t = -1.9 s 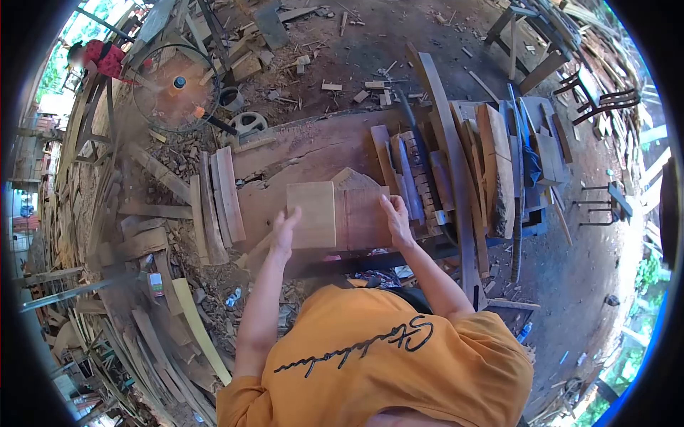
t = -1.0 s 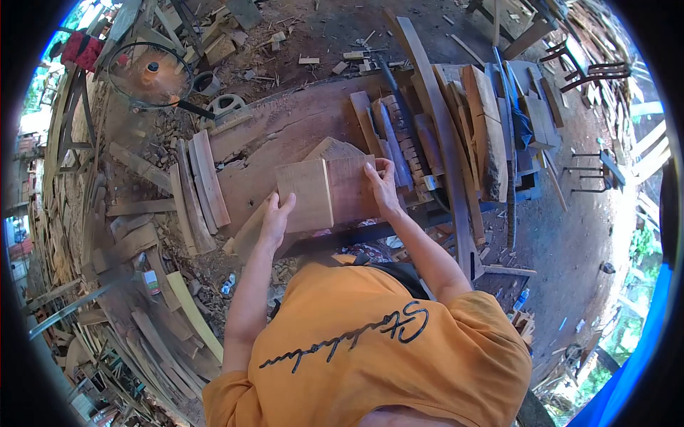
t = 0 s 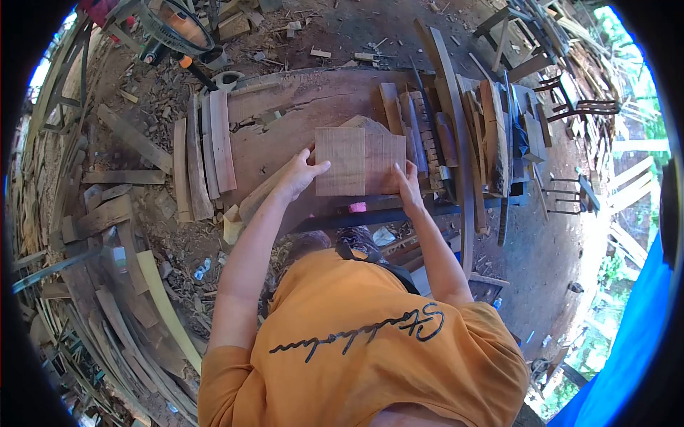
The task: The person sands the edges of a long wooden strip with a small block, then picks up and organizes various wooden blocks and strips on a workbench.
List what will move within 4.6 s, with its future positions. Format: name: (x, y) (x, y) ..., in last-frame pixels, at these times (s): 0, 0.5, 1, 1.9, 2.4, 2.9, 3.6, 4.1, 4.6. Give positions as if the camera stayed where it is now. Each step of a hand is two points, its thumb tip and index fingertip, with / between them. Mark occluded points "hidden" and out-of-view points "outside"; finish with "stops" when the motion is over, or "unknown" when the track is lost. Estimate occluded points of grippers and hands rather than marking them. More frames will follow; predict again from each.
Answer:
small light square wooden block: (340, 161) (340, 160) (338, 161) (340, 160) (346, 158) (339, 158) (337, 160) (345, 155) (390, 151)
left hand: (329, 163)/(316, 147) (330, 165)/(322, 148) (332, 180)/(316, 142) (344, 198)/(354, 168) (349, 198)/(356, 167) (356, 199)/(356, 167) (350, 201)/(358, 168) (369, 183)/(351, 142) (413, 188)/(402, 149)
right hand: (396, 164)/(404, 159) (389, 184)/(401, 180) (376, 156)/(392, 136) (340, 133)/(347, 134) (357, 138)/(364, 131) (417, 180)/(416, 182) (399, 175)/(392, 181) (394, 182)/(397, 178) (411, 166)/(410, 160)

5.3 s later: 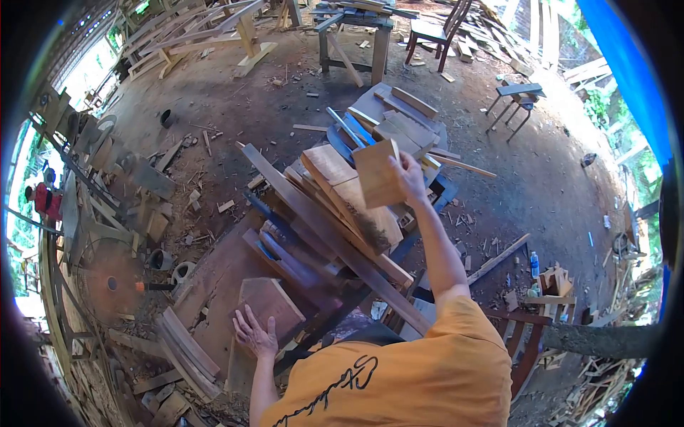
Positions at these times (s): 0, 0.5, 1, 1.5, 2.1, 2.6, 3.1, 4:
reddish-brown rectangular wooden board: (267, 314) (267, 314) (267, 314) (267, 314) (267, 317) (217, 356) (237, 359) (232, 349)
dark-stained wooden board: (407, 133) (407, 133) (405, 135) (395, 113) (336, 210) (274, 304) (246, 329) (240, 327)
left hand: (272, 319)/(246, 308) (273, 319)/(245, 308) (273, 319)/(245, 309) (273, 319)/(244, 306) (233, 309)/(238, 314) (187, 367)/(195, 366) (200, 371)/(210, 363) (194, 351)/(203, 346)
right hand: (389, 159)/(392, 152) (386, 143)/(387, 141) (408, 141)/(419, 154) (401, 119)/(419, 113) (367, 206)/(372, 198) (295, 305)/(302, 299) (264, 353)/(268, 351) (259, 350)/(253, 341)

